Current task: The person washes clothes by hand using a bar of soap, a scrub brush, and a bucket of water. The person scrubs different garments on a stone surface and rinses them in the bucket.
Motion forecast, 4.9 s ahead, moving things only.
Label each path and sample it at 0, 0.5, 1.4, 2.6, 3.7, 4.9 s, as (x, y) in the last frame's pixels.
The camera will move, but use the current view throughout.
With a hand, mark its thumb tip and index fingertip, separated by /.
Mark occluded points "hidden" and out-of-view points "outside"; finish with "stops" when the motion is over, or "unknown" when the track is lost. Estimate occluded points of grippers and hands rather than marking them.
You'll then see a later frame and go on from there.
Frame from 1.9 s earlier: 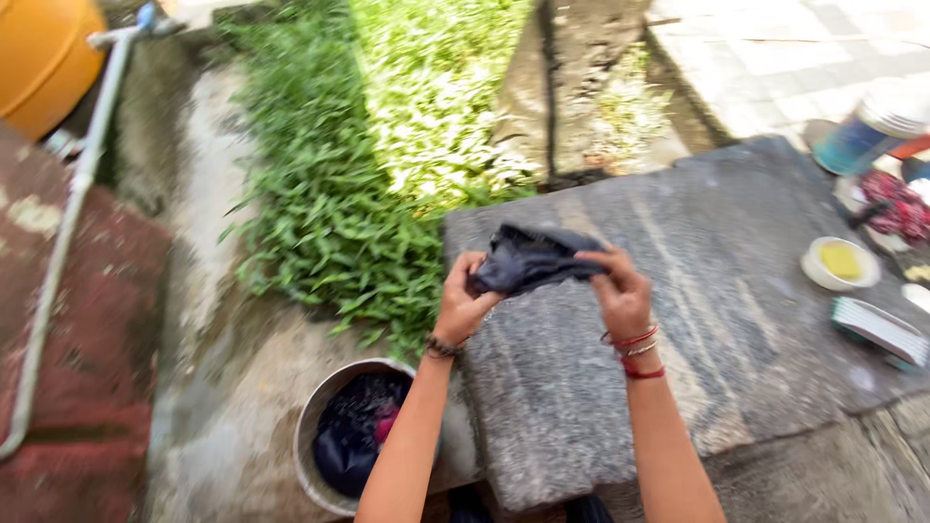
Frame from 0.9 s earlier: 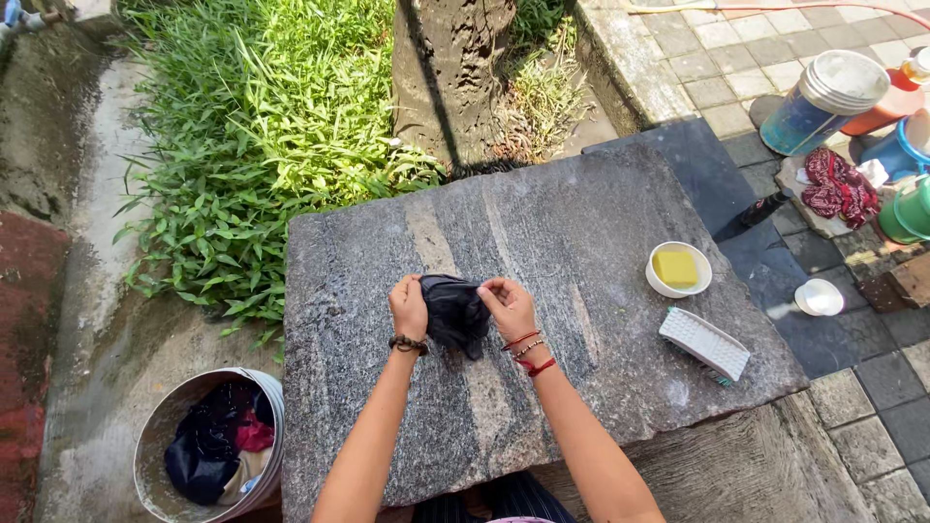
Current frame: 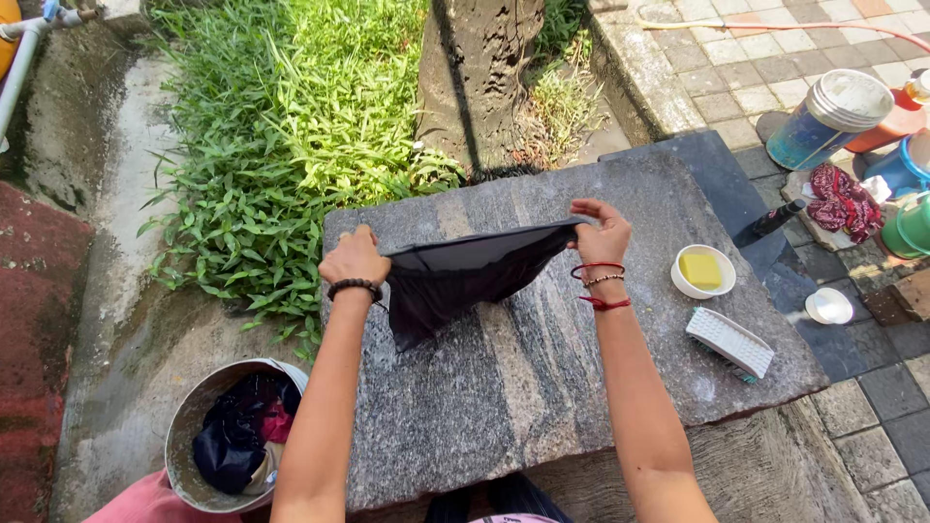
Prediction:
dark navy shorts: (465, 276) (486, 322) (488, 316) stops
yellow soap bar: (700, 269) (700, 269) (700, 269) (566, 269) (573, 264) (510, 298)
white soap bowl: (703, 272) (703, 272) (689, 249) (576, 279) (580, 276) (591, 266)
left hand: (380, 257)/(367, 237) (434, 373)/(431, 353) (509, 325)/(493, 287) (471, 353)/(458, 329) (530, 335)/(517, 283) (489, 362)/(477, 343)
right hand: (579, 223)/(574, 202) (552, 376)/(550, 362) (643, 269)/(665, 254) (561, 294)/(580, 271) (566, 281)/(576, 264) (495, 336)/(498, 310)

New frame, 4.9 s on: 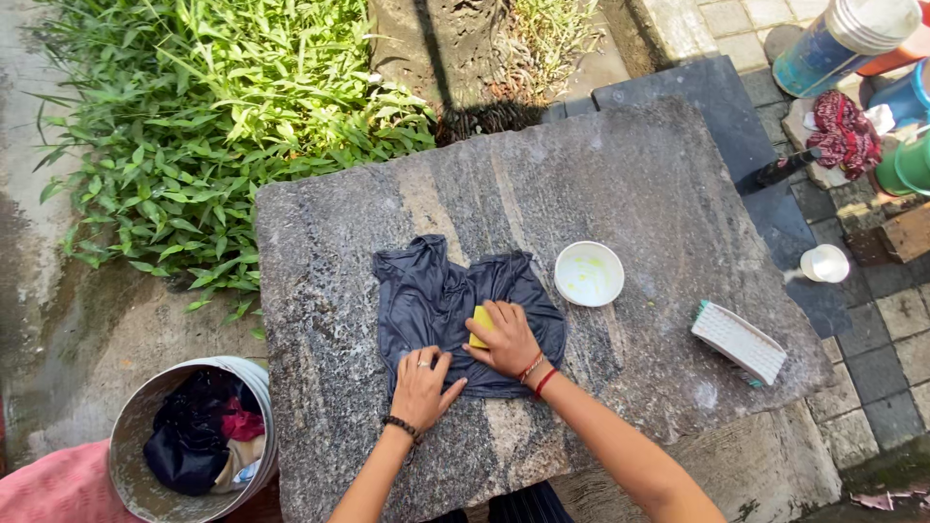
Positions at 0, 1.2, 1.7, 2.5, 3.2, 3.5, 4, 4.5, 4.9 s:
dark navy shorts: (462, 317) (455, 328) (446, 327) (450, 320) (438, 318) (449, 329) stops
yellow soap bar: (482, 325) (438, 280) (470, 280) (411, 281) (480, 283) (497, 345) (557, 277) (581, 282) (581, 282)
white scrub brush: (738, 344) (738, 344) (738, 344) (738, 344) (738, 344) (738, 344) (738, 344) (699, 336) (489, 329)
left hand: (461, 379)/(448, 356) (417, 399)/(411, 397) (414, 391)/(405, 394) (418, 395)/(407, 397) (423, 387)/(416, 390) (464, 389)/(452, 365) (522, 376)/(511, 356) (518, 384)/(499, 352) (457, 403)/(451, 400)
right hand: (469, 345)/(472, 315) (417, 301)/(427, 277) (446, 293)/(463, 275) (389, 305)/(403, 281) (458, 307)/(468, 287) (484, 358)/(491, 329) (533, 287)/(544, 271) (661, 338)/(675, 298) (445, 334)/(432, 314)

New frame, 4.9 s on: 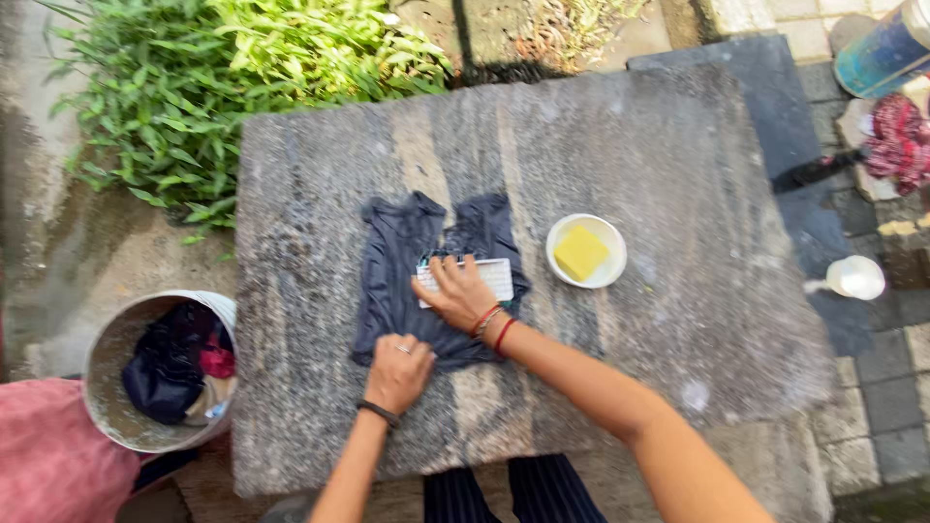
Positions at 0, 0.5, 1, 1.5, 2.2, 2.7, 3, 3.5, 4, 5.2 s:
dark navy shorts: (429, 283) (424, 267) (430, 254) (407, 261) (407, 264) (426, 265) (425, 257) (458, 218) (423, 240) (415, 232)
white scrub brush: (465, 280) (449, 180) (448, 138) (442, 236) (433, 162) (500, 273) (544, 349) (565, 341) (565, 341) (414, 281)
left hand: (432, 355)/(426, 352) (433, 349)/(427, 344) (436, 347)/(429, 349) (427, 339)/(420, 342) (417, 340)/(415, 337) (478, 311)/(473, 298) (419, 258)/(430, 255) (384, 171)/(366, 154) (373, 318)/(350, 310) (454, 348)/(446, 351)
right hand: (428, 285)/(416, 264) (426, 184)/(419, 167) (415, 163)/(409, 145) (428, 253)/(405, 231) (393, 174)/(400, 152) (476, 268)/(497, 243) (497, 334)/(519, 294) (534, 209)/(537, 192) (489, 312)/(492, 292) (396, 268)/(382, 249)

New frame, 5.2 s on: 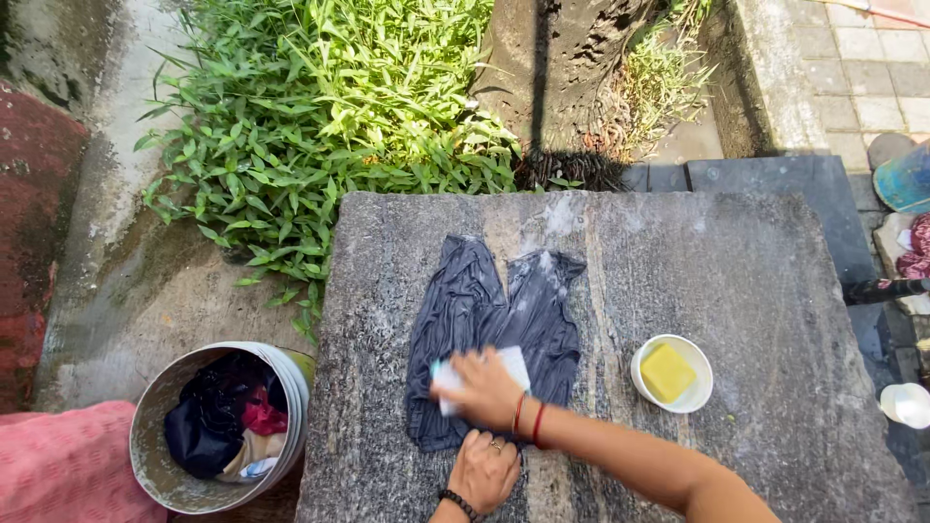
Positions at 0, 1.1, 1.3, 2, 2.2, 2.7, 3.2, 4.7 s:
dark navy shorts: (491, 334) (503, 339) (526, 327) (469, 391) (462, 366) (488, 404) (486, 362) (411, 421)
white scrub brush: (480, 381) (530, 217) (584, 303) (608, 458) (611, 470) stops
left hand: (515, 458)/(506, 460) (513, 456)/(501, 455) (554, 422)/(540, 369) (469, 375)/(454, 351) (480, 385)/(463, 365) (468, 358)/(461, 364) (472, 374)/(469, 372) (393, 381)/(390, 384)
right hand: (457, 361)/(445, 340) (492, 212)/(504, 187) (558, 303)/(574, 274) (530, 415)/(555, 378) (487, 376)/(502, 357) (495, 367)/(509, 357) (491, 364)/(497, 366) (409, 417)/(426, 388)

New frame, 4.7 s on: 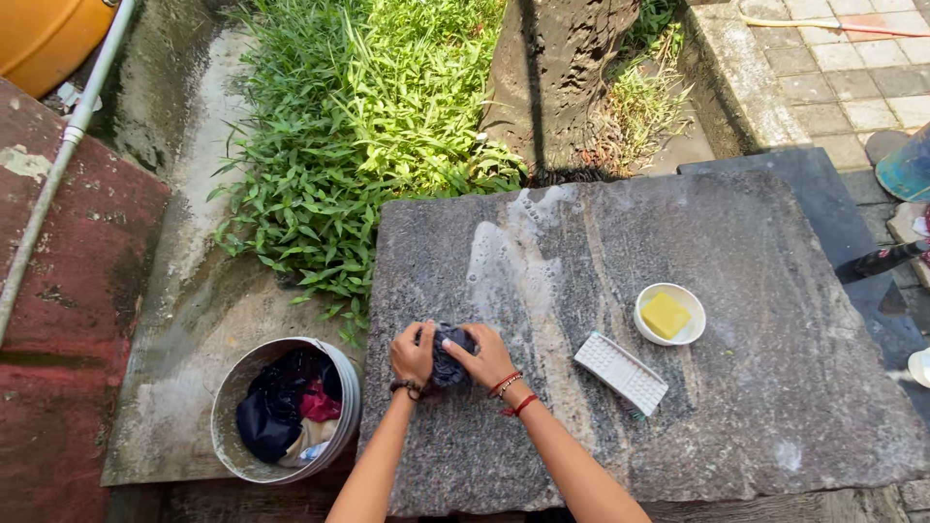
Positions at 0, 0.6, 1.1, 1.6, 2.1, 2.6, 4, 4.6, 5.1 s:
dark navy shorts: (449, 356) (274, 400) (333, 414) (331, 407) (328, 401) (267, 413) (451, 315) (661, 289) (716, 353)
left hand: (432, 322)/(428, 330) (268, 388)/(273, 385) (327, 427)/(328, 408) (360, 410)/(352, 411) (319, 415)/(313, 403) (252, 416)/(269, 401) (449, 294)/(442, 301) (647, 274)/(627, 230) (694, 362)/(695, 325)
right hand: (447, 349)/(459, 329) (293, 405)/(288, 381) (346, 418)/(341, 400) (364, 415)/(365, 405) (345, 404)/(349, 399) (289, 400)/(280, 393) (455, 334)/(462, 323) (653, 300)/(675, 262) (727, 371)/(757, 363)

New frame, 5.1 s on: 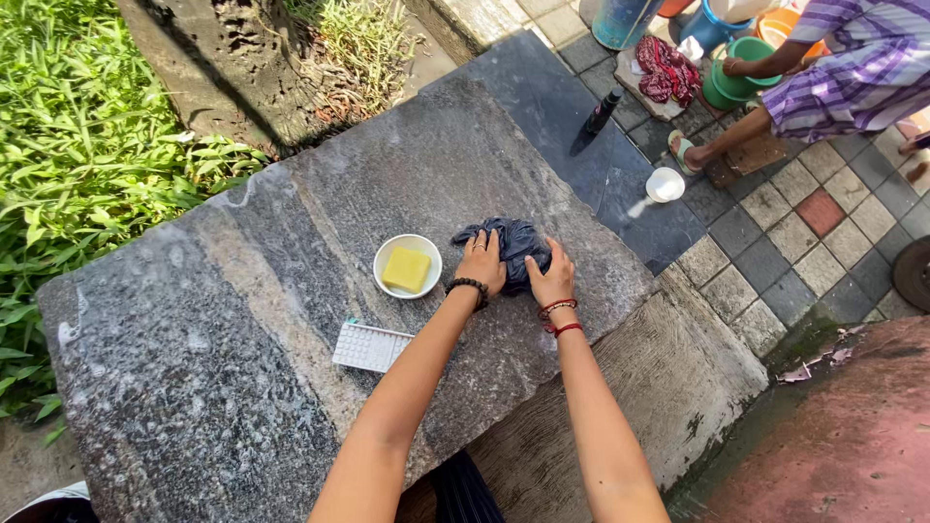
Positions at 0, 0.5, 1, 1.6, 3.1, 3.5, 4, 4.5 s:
dark navy shorts: (509, 250) (529, 247) stops
crimson red garment: outside outside outside outside outside outside (124, 337) (294, 330)
left hand: (502, 264)/(491, 229) (382, 247)/(373, 213) (102, 510)/(62, 501) (222, 517)/(220, 517) (240, 518)/(160, 509) (48, 483)/(28, 483) (23, 275)/(78, 240) (291, 393)/(257, 365)
right hand: (528, 258)/(550, 238) (390, 226)/(387, 211) (98, 500)/(75, 492) (290, 476)/(277, 458) outside outside (252, 286)/(237, 274) (372, 375)/(378, 342)

